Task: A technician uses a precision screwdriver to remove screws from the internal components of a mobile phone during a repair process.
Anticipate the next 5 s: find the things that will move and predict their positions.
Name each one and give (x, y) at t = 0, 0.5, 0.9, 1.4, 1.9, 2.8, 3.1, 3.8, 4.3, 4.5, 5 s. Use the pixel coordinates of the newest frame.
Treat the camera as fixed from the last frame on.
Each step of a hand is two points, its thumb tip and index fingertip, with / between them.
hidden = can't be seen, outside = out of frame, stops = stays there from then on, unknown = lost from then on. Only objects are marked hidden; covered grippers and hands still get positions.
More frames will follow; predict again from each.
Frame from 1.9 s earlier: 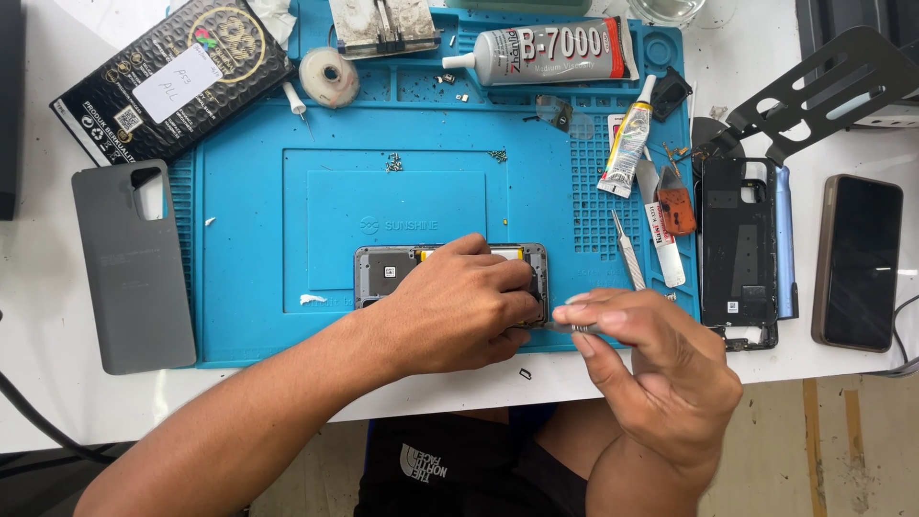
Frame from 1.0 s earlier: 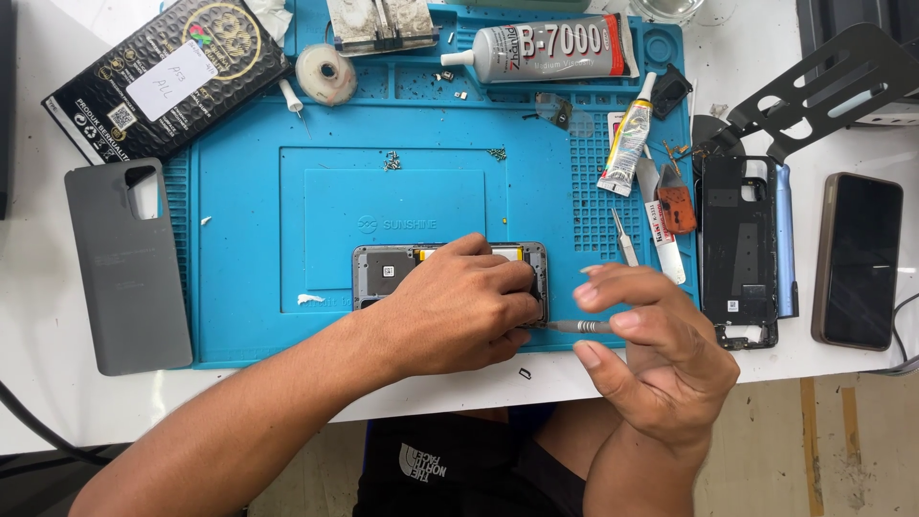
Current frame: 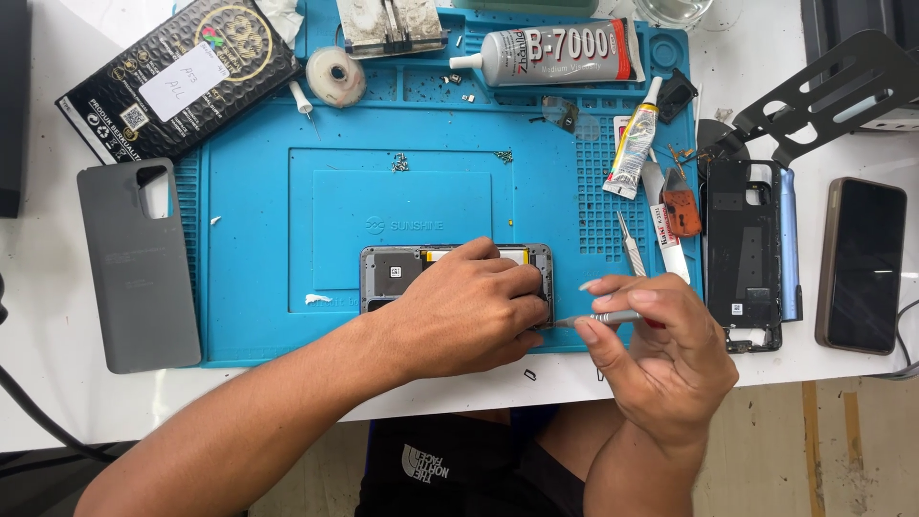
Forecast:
silver precision screwdriver with red cap: (610, 317) (611, 323) (608, 326) (608, 320) (617, 322) (640, 321) (642, 320) (647, 322) (647, 322) (649, 320) (617, 298)
left hand: (534, 338)/(525, 318) (534, 326)/(521, 321) (537, 330)/(520, 318) (540, 324)/(524, 317) (540, 325)/(519, 321) (544, 320)/(527, 313) (458, 208)/(456, 235) (384, 167)/(382, 146) (408, 166)/(394, 156) (415, 165)/(397, 160) (510, 270)/(501, 241)
right hand: (584, 325)/(632, 299) (588, 332)/(637, 295) (579, 334)/(612, 300) (592, 333)/(636, 288) (597, 329)/(642, 291) (617, 322)/(686, 291) (623, 321)/(686, 293) (627, 323)/(688, 296) (627, 324)/(687, 295) (631, 322)/(689, 293) (596, 306)/(654, 272)

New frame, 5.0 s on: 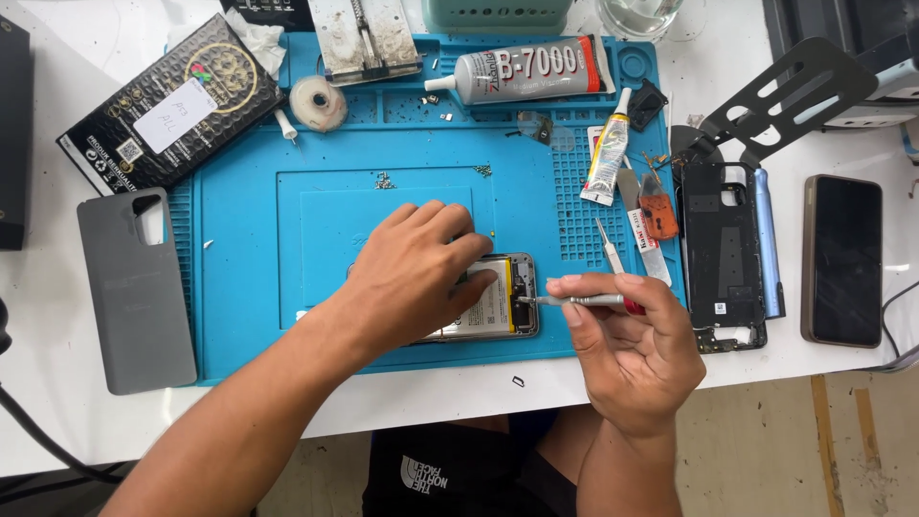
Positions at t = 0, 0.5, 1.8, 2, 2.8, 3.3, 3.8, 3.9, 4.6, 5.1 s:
silver precision screwdriver with red cap: (589, 300) (585, 305) (564, 292) (569, 291) (573, 302) stops
left hand: (493, 278)/(482, 251) (493, 282)/(481, 257) (497, 276)/(483, 259) (497, 278)/(486, 258) (497, 279)/(491, 261) (497, 280)/(487, 264) (501, 287)/(491, 272) (505, 292)/(495, 276) (509, 304)/(497, 302) (510, 321)/(499, 276)
right hand: (571, 309)/(620, 273) (573, 309)/(617, 278) (547, 311)/(586, 265) (552, 299)/(589, 268) (561, 312)/(589, 278) (560, 308)/(596, 280) (563, 311)/(592, 287) (562, 316)/(588, 286) (558, 311)/(594, 278) (569, 317)/(603, 283)

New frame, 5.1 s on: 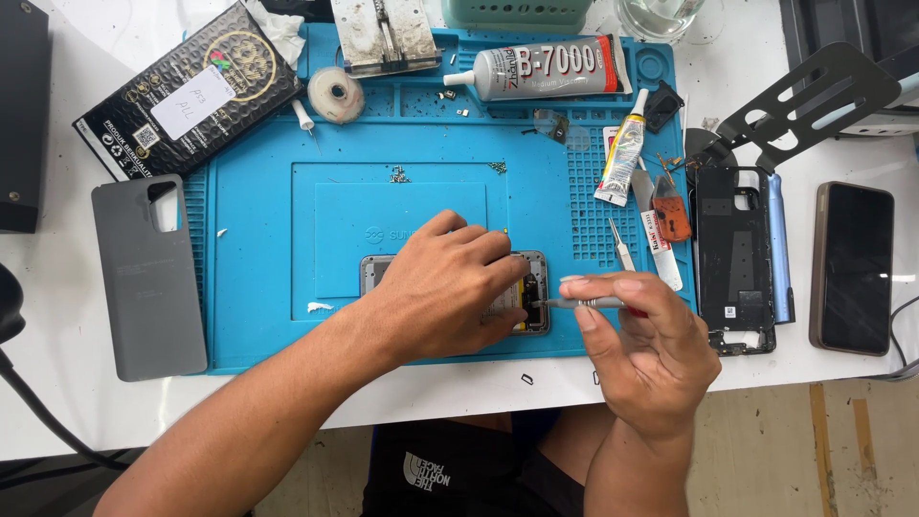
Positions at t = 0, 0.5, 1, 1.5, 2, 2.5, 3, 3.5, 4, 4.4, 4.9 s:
silver precision screwdriver with red cap: (593, 303) (598, 302) (595, 309) (595, 302) (597, 292) (595, 293) (599, 291) (595, 299) (598, 297) (606, 299) (617, 300)
left hand: (521, 318)/(512, 274) (527, 309)/(516, 301) (535, 306)/(512, 301) (531, 307)/(509, 302) (537, 306)/(511, 301) (534, 306)/(508, 299) (533, 310)/(510, 300) (529, 320)/(516, 300) (526, 316)/(521, 303) (528, 302)/(509, 307) (527, 296)/(506, 303)
right hand: (584, 315)/(623, 281) (587, 313)/(627, 283) (575, 316)/(603, 295) (576, 309)/(616, 280) (568, 303)/(622, 270) (574, 307)/(625, 268) (574, 305)/(629, 265) (578, 310)/(627, 272) (573, 310)/(626, 273) (586, 306)/(638, 267) (600, 302)/(659, 268)

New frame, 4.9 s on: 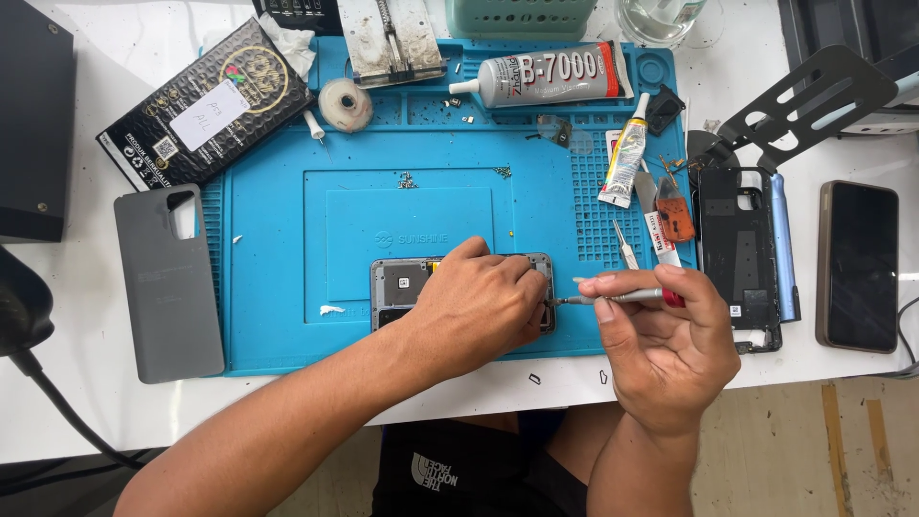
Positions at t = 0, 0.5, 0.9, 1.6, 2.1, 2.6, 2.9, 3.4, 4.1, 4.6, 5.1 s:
silver precision screwdriver with red cap: (622, 297) (617, 300) (610, 304) (614, 303) (620, 297) (610, 287) (597, 288) (592, 284) (585, 281) (585, 268) (589, 272)
left hand: (534, 296)/(513, 303) (509, 263)/(501, 260) (393, 169)/(388, 174) (405, 164)/(406, 158) (413, 167)/(426, 139) (494, 239)/(501, 221) (498, 243)/(507, 227) (507, 255)/(505, 249) (508, 258)/(505, 254) stops
right hand: (605, 300)/(662, 266) (599, 305)/(652, 269) (590, 310)/(639, 271) (594, 310)/(642, 272) (604, 301)/(662, 268) (593, 290)/(647, 261) (574, 294)/(631, 260) (572, 284)/(622, 256) (562, 278)/(593, 252) (558, 277)/(597, 233) (568, 280)/(603, 244)

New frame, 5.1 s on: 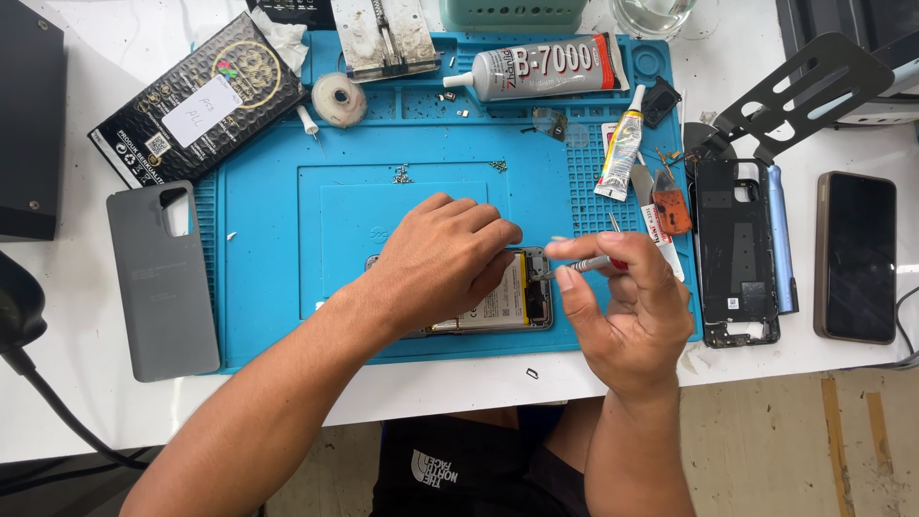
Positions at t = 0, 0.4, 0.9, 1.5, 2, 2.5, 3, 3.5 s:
right hand: (564, 273)/(599, 235) (566, 281)/(590, 250) (561, 272)/(604, 238) (560, 280)/(592, 242) (557, 283)/(577, 253) (566, 284)/(587, 251) (573, 283)/(597, 254) (566, 282)/(603, 245)

